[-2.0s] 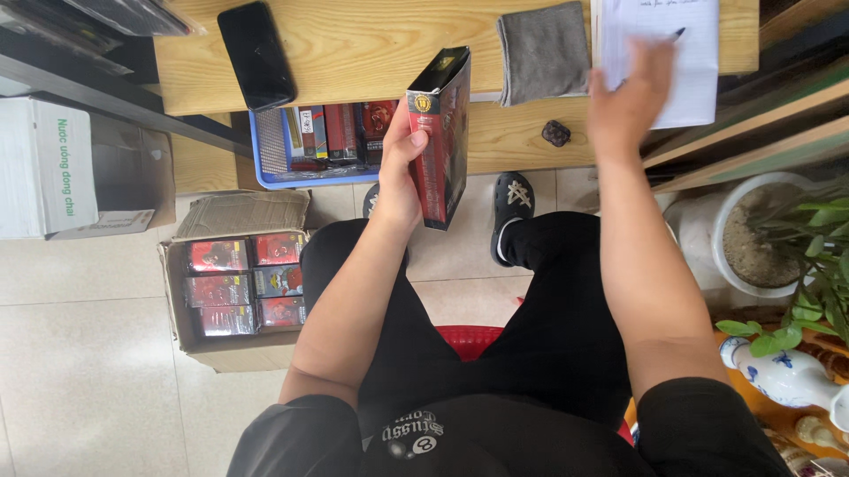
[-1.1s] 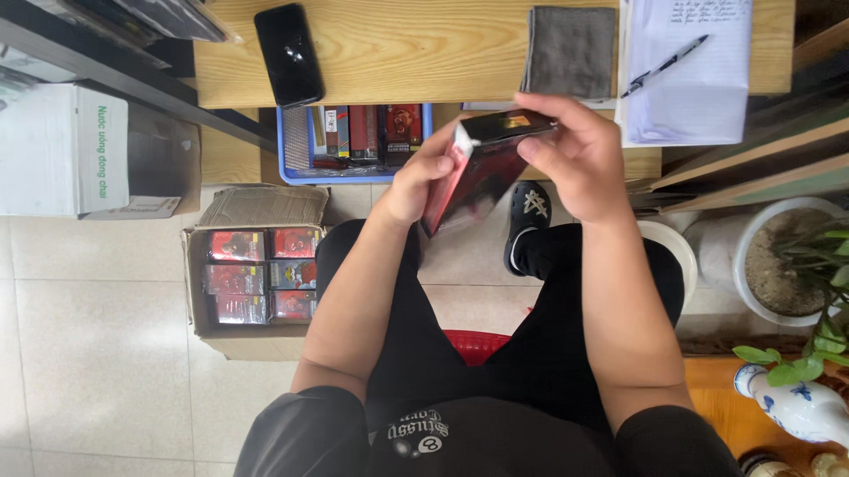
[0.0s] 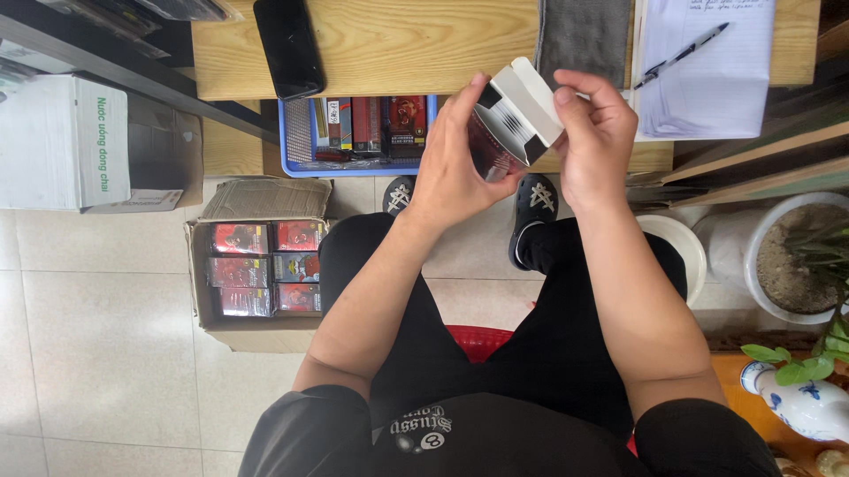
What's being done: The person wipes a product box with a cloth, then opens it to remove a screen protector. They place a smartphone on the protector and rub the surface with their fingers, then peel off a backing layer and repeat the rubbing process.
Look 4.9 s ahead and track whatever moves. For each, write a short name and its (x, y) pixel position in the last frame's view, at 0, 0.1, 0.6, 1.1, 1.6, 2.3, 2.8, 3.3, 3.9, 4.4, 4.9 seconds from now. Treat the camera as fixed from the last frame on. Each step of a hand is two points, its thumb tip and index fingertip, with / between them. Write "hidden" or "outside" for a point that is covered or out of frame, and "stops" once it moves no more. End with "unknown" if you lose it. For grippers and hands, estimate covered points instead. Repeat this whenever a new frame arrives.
red and black gorilla product box: (508, 129) (509, 128) (502, 122) (505, 123) (501, 126) (481, 137) (479, 138) (485, 127) (496, 98) (512, 74) (473, 55)
black smartphone: (289, 46) (289, 46) (289, 46) (288, 38) (277, 20) (271, 6) (273, 2) outside stops
stack of white sleeved screen protectors: (509, 122) (511, 121) (492, 114) (511, 97) (505, 101) (485, 119) (483, 119) (489, 101) (499, 85) (528, 67) (530, 80)
left hand: (519, 169)/(475, 82) (522, 165)/(496, 97) (500, 157)/(472, 63) (334, 62)/(266, 25) (310, 63)/(245, 25) outside outside (321, 32)/(223, 13) (511, 128)/(450, 59) (470, 106)/(403, 53) (415, 78)/(413, 62)
right hand: (558, 91)/(559, 80) (561, 91)/(565, 76) (500, 153)/(507, 121) (518, 130)/(531, 101) (515, 134)/(524, 104) (498, 149)/(504, 121) (497, 147)/(502, 119) (500, 135)/(512, 106) (511, 120)/(546, 109) (531, 109)/(560, 99) (579, 79)/(604, 65)

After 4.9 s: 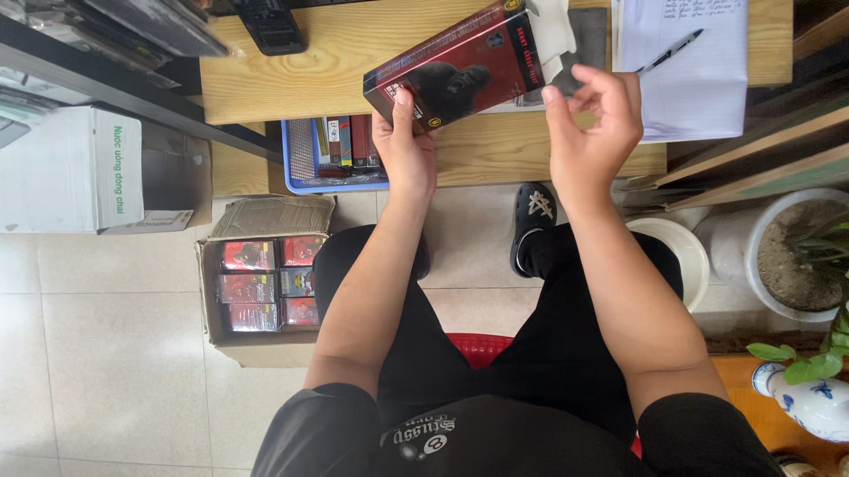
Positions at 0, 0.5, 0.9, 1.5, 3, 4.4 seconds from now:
red and black gorilla product box: (454, 69) (481, 79) (432, 76) (365, 67) (382, 66) (382, 66)
stack of white sleeved screen protectors: (511, 88) (517, 98) (522, 104) (560, 64) (514, 121) (465, 47)
left hand: (402, 93)/(401, 79) (472, 84)/(423, 52) (379, 63)/(361, 57) (302, 74)/(319, 58) (512, 166)/(487, 84) (456, 72)/(432, 29)
right hand: (553, 86)/(574, 72) (563, 70)/(527, 56) (511, 101)/(516, 82) (595, 75)/(604, 57) (513, 119)/(516, 107) (487, 65)/(485, 51)

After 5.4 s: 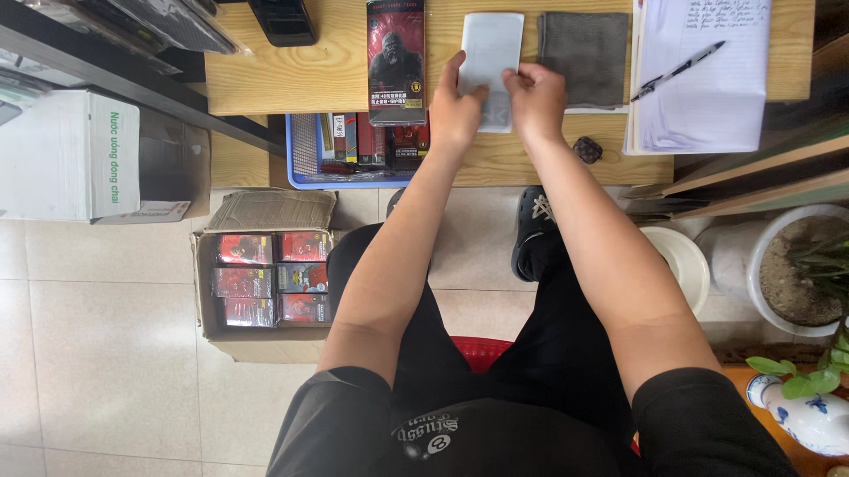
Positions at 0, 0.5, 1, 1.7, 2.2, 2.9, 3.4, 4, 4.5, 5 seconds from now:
stack of white sleeved screen protectors: (490, 70) (487, 62) (487, 67) (506, 54) stops
white paper sleeve: (490, 70) (488, 60) (495, 52) (464, 109) (472, 159) (484, 166) (535, 223) (543, 236) (552, 257) (512, 276)
black glass screen protector: hidden hidden hidden hidden hidden (488, 80) (566, 144) (578, 142) (666, 99) (532, 189)
left hand: (482, 89)/(463, 54) (496, 80)/(470, 47) (474, 68)/(465, 48) (416, 64)/(502, 48) (428, 103)/(524, 116) (455, 122)/(541, 143) (507, 167)/(591, 192) (524, 186)/(597, 224) (555, 216)/(612, 239) (487, 149)/(573, 162)
right hand: (505, 71)/(502, 69) (501, 85)/(500, 68) (486, 98)/(533, 46) (491, 138)/(499, 148) (463, 207)/(474, 220) (491, 215)/(479, 210) (618, 157)/(542, 108) (646, 135)/(575, 89) (778, 35)/(728, 21) (587, 100)/(542, 94)

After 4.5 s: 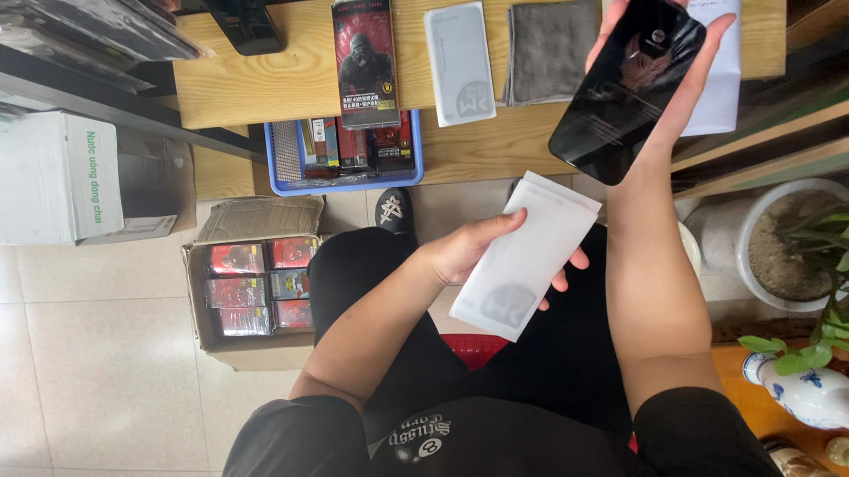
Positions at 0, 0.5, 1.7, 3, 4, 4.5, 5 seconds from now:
white paper sleeve: (524, 256) (487, 277) (416, 187) (389, 171) (430, 208) (406, 185) (384, 104)
black glass screen protector: (627, 90) (500, 189) (456, 175) (422, 154) (472, 191) (442, 166) (427, 156)
left hand: (522, 215)/(584, 234) (452, 152)/(539, 159) (409, 122)/(485, 122) (369, 105)/(443, 100) (442, 134)/(497, 143) (397, 113)/(465, 123) (377, 108)/(454, 104)
right hand: (731, 20)/(681, 8) (547, 96)/(501, 94) (482, 205)/(449, 139) (439, 289)/(396, 240) (514, 182)/(476, 117) (453, 262)/(418, 198) (434, 291)/(392, 246)

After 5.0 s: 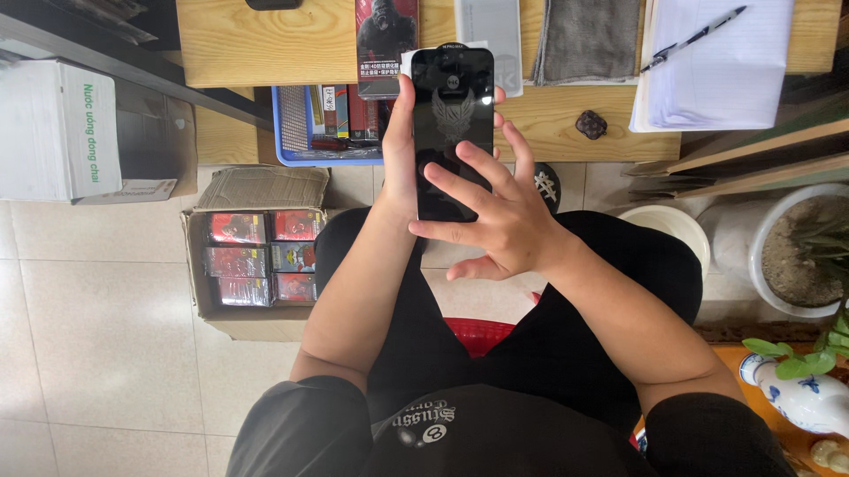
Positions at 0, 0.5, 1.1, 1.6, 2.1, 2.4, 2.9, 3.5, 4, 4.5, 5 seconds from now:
white paper sleeve: (410, 73) (459, 96) (492, 111) (473, 103) (456, 160) (516, 211) (486, 153) (464, 147) (482, 136) (469, 201) (454, 196)
black glass screen protector: (452, 134) (487, 164) (501, 181) (498, 176) (498, 166) (493, 173) (458, 143) (431, 113) (431, 114) (458, 127) (443, 120)
left hand: (403, 77)/(486, 78) (453, 98)/(512, 95) (487, 127)/(533, 118) (468, 116)/(538, 140) (462, 104)/(529, 123) (465, 105)/(528, 123) (429, 87)/(491, 96) (394, 67)/(452, 67) (369, 66)/(393, 26) (395, 79)/(428, 50) (372, 75)/(413, 48)
right hand: (452, 279)/(409, 227) (489, 222)/(448, 154) (529, 188)/(490, 111) (538, 172)/(516, 85) (559, 159)/(543, 65) (556, 189)/(537, 91) (511, 249)/(474, 171) (497, 290)/(450, 221) (468, 281)/(431, 214) (475, 268)/(446, 201) (504, 247)/(473, 180)

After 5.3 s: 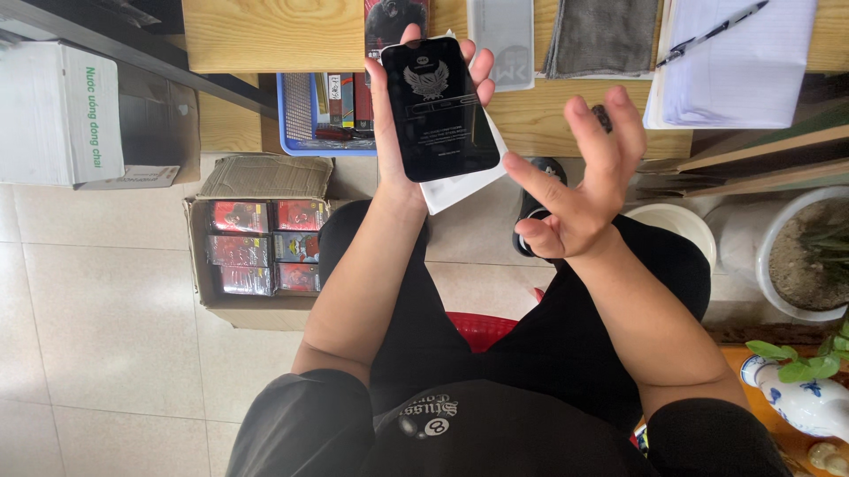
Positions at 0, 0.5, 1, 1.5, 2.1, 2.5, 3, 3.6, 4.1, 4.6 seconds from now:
white paper sleeve: (459, 188) (449, 150) (480, 160) (499, 148) (508, 125) (479, 139) (488, 139) (497, 147) (496, 150) (512, 132)
black glass screen protector: (439, 110) (465, 120) (506, 160) (525, 166) (530, 149) (585, 135) (593, 150) (583, 146) (579, 140) (609, 130)
left hand: (372, 64)/(416, 31) (433, 60)/(450, 24) (491, 101)/(518, 54) (542, 170)/(542, 79) (557, 174)/(516, 54) (495, 118)/(481, 45) (484, 97)/(509, 96) (501, 108)/(468, 146) (499, 110)/(466, 144) (514, 119)/(481, 145)
right hand: (530, 237)/(502, 161) (494, 263)/(456, 203) (535, 209)/(492, 146) (564, 182)/(522, 124) (542, 138)/(551, 52) (664, 70)/(603, 24) (681, 95)/(596, 54) (648, 97)/(582, 49) (655, 65)/(580, 34) (694, 81)/(630, 21)

